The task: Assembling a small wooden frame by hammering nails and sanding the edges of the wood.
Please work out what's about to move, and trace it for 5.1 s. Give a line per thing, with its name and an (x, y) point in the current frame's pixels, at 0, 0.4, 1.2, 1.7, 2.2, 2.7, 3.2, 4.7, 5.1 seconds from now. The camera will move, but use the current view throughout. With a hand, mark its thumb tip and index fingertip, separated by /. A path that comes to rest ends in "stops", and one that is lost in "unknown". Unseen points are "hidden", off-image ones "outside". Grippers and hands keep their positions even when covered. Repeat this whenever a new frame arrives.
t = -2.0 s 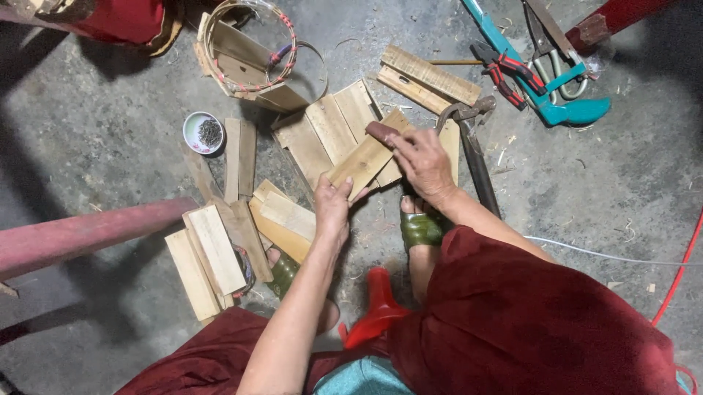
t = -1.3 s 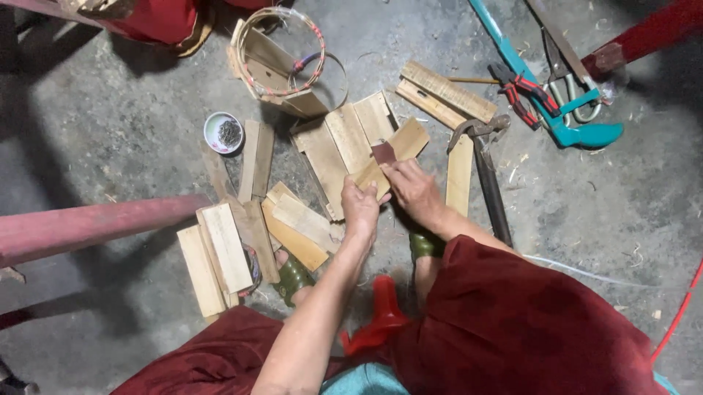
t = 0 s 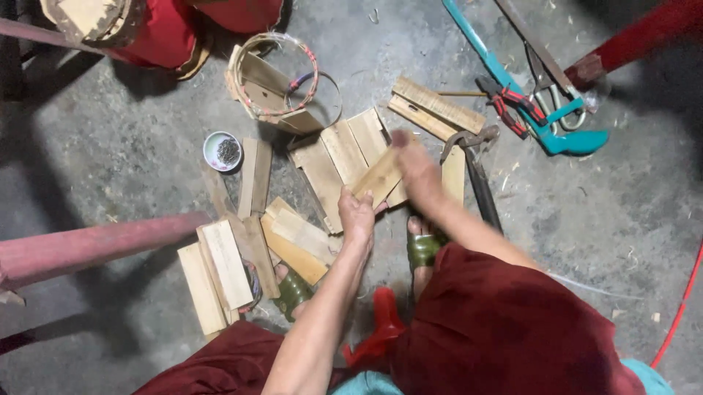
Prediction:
light wooden slat with a knot: (384, 174) (380, 166) (378, 162) (379, 169) (379, 169) (380, 168) (382, 151) (319, 216) (368, 203)
reddish-brown sandpaper piece: (400, 140) (426, 111) (371, 158) (407, 124) (378, 153) (380, 147) (430, 115) (313, 123) (333, 187)
left hand: (367, 188)/(354, 180) (357, 188)/(346, 180) (365, 190)/(358, 176) (364, 189)/(357, 175) (359, 190)/(352, 176) (356, 190)/(350, 176) (343, 167)/(334, 148) (338, 264)/(308, 195) (374, 240)/(364, 196)
right hand: (399, 161)/(393, 157) (434, 129)/(432, 127) (379, 166)/(372, 161) (399, 141)/(399, 141) (380, 171)/(373, 164) (385, 155)/(373, 151) (445, 108)/(443, 105) (352, 143)/(329, 138) (353, 194)/(341, 186)

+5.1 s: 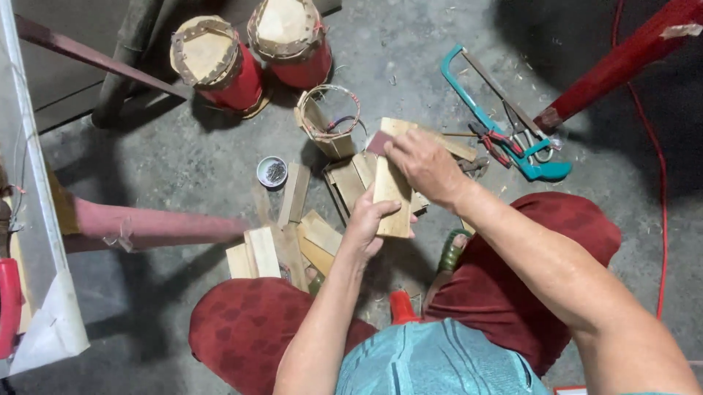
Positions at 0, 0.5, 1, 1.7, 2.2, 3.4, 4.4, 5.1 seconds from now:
light wooden slat with a knot: (393, 179) (384, 177) (389, 180) (386, 178) (394, 184) (387, 157) (393, 166) (393, 169)
reddish-brown sandpaper piece: (380, 144) (376, 164) (384, 148) (384, 165) (419, 115) (437, 123) (415, 105) (410, 113)
left hand: (397, 204)/(389, 177) (391, 210)/(382, 181) (392, 213)/(382, 180) (392, 210)/(384, 179) (392, 216)/(386, 180) (349, 175)/(360, 158) (369, 186)/(370, 164) (377, 189)/(373, 169)
right hand: (394, 148)/(385, 145) (385, 172)/(381, 163) (395, 153)/(387, 144) (394, 168)/(385, 161) (422, 128)/(414, 125) (439, 125)/(442, 121) (413, 126)/(407, 122) (409, 138)/(405, 130)

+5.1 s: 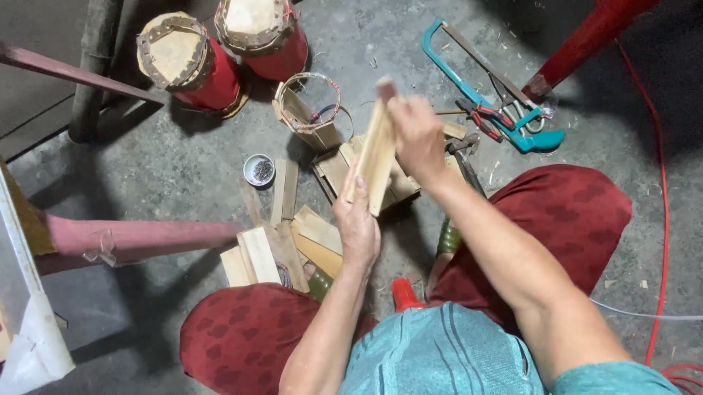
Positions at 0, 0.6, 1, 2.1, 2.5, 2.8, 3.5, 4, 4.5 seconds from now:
light wooden slat with a knot: (375, 154) (372, 145) (353, 136) (369, 149) (371, 151) (388, 158) (381, 143) (380, 153) (386, 165)
reddish-brown sandpaper piece: (387, 92) (454, 61) (412, 104) (353, 160) (359, 138) (395, 94) (456, 82) (366, 125) (389, 94)
left hand: (360, 176)/(355, 155) (337, 167)/(340, 153) (312, 157)/(294, 139) (374, 186)/(354, 154) (378, 189)/(353, 160) (389, 197)/(365, 159) (388, 189)/(364, 152) (371, 175)/(370, 159) (363, 174)/(370, 155)
right hand: (388, 119)/(383, 111) (461, 68)/(458, 66) (423, 104)/(421, 102) (368, 167)/(362, 162) (374, 154)/(364, 144) (397, 119)/(388, 108) (458, 92)/(456, 82) (382, 146)/(374, 139) (392, 120)/(388, 111)

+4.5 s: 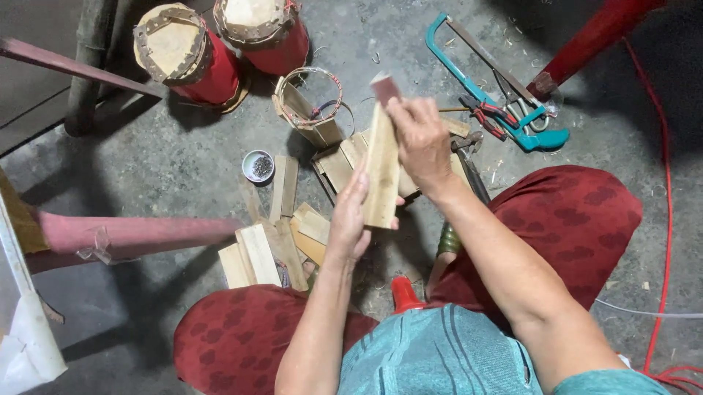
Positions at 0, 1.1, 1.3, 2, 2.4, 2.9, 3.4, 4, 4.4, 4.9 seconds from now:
light wooden slat with a knot: (382, 162) (387, 158) (357, 149) (375, 149) (356, 146) (367, 152) (382, 156) (372, 143) (329, 131) (328, 159)
reddish-brown sandpaper piece: (386, 90) (397, 79) (432, 85) (382, 110) (347, 160) (355, 147) (381, 106) (427, 72) (381, 132) (382, 138)
left hand: (359, 171)/(366, 152) (367, 173)/(368, 152) (337, 165)/(340, 145) (348, 161)/(357, 140) (332, 168)/(339, 152) (344, 167)/(352, 149) (355, 168)/(364, 152) (350, 166)/(363, 143) (344, 165)/(326, 147) (311, 171)/(310, 153)
right hand: (389, 116)/(385, 108) (402, 108)/(395, 99) (441, 93)/(440, 84) (374, 137)/(384, 103) (359, 174)/(354, 162) (372, 150)/(366, 144) (389, 117)/(382, 110) (444, 85)/(441, 75) (387, 132)/(390, 139) (386, 143)/(400, 134)

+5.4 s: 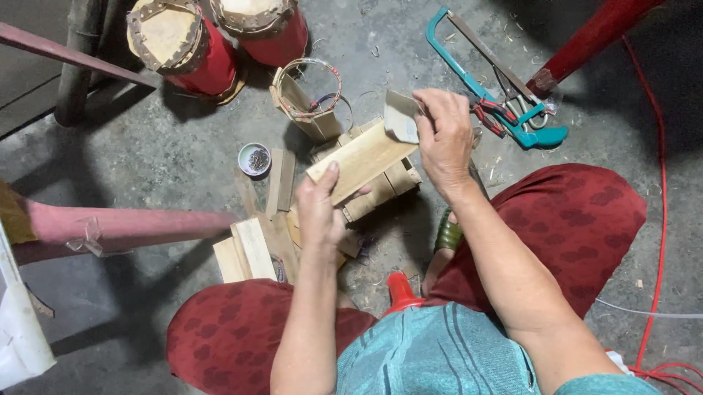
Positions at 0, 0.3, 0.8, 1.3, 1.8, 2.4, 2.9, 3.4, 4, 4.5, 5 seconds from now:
light wooden slat with a knot: (365, 158) (369, 152) (367, 141) (378, 145) (381, 153) (376, 149) (362, 150) (374, 147) (360, 139) (364, 151) (370, 151)
reddish-brown sandpaper piece: (402, 116) (382, 109) (360, 134) (387, 100) (398, 93) (443, 71) (398, 101) (404, 75) (338, 152) (362, 123) (396, 85)
left hand: (329, 165)/(329, 161) (355, 176)/(344, 162) (362, 175)/(343, 149) (372, 180)/(353, 150) (372, 182)/(355, 153) (352, 186)/(349, 158) (333, 168)/(338, 152) (346, 173)/(344, 153) (336, 171)/(331, 156) (341, 175)/(337, 157) (345, 177)/(342, 155)
right hand: (414, 113)/(411, 96) (382, 128)/(390, 106) (375, 149)/(365, 139) (395, 120)/(386, 114) (409, 102)/(399, 99) (455, 87)/(458, 65) (388, 121)/(397, 91) (409, 98)/(392, 87) (361, 156)/(346, 147) (379, 135)/(364, 124) (392, 111)/(381, 97)

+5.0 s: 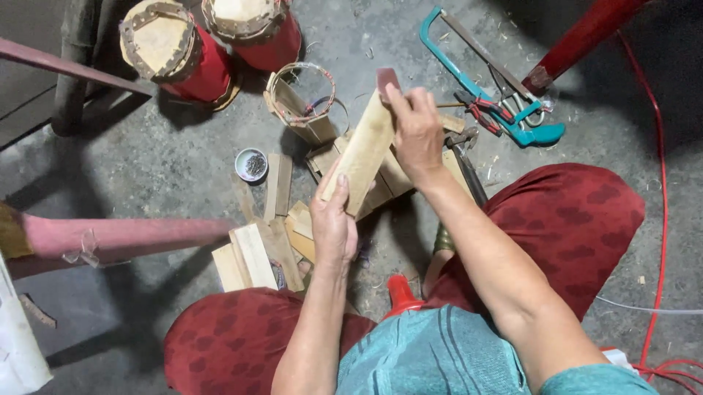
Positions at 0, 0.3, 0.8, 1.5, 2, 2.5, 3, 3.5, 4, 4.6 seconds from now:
light wooden slat with a knot: (364, 150) (365, 150) (354, 129) (374, 168) (374, 176) (367, 176) (366, 175) (302, 143) (321, 154) (341, 163)
reddish-brown sandpaper piece: (388, 83) (383, 82) (422, 85) (383, 115) (371, 115) (360, 116) (355, 131) (390, 125) (386, 121) (380, 109)
left hand: (340, 176)/(336, 155) (346, 176)/(344, 156) (339, 170)/(325, 153) (382, 186)/(356, 147) (381, 197)/(357, 147) (378, 197)/(355, 147) (382, 197)/(366, 147) (309, 156)/(297, 147) (279, 155)/(279, 132) (318, 169)/(300, 146)
right hand: (385, 109)/(373, 96) (387, 106)/(376, 94) (424, 93)/(420, 89) (388, 115)/(384, 108) (379, 134)/(368, 121) (364, 144)/(356, 130) (372, 144)/(361, 133) (400, 126)/(393, 119) (395, 126)/(391, 124) (383, 130)/(368, 118)

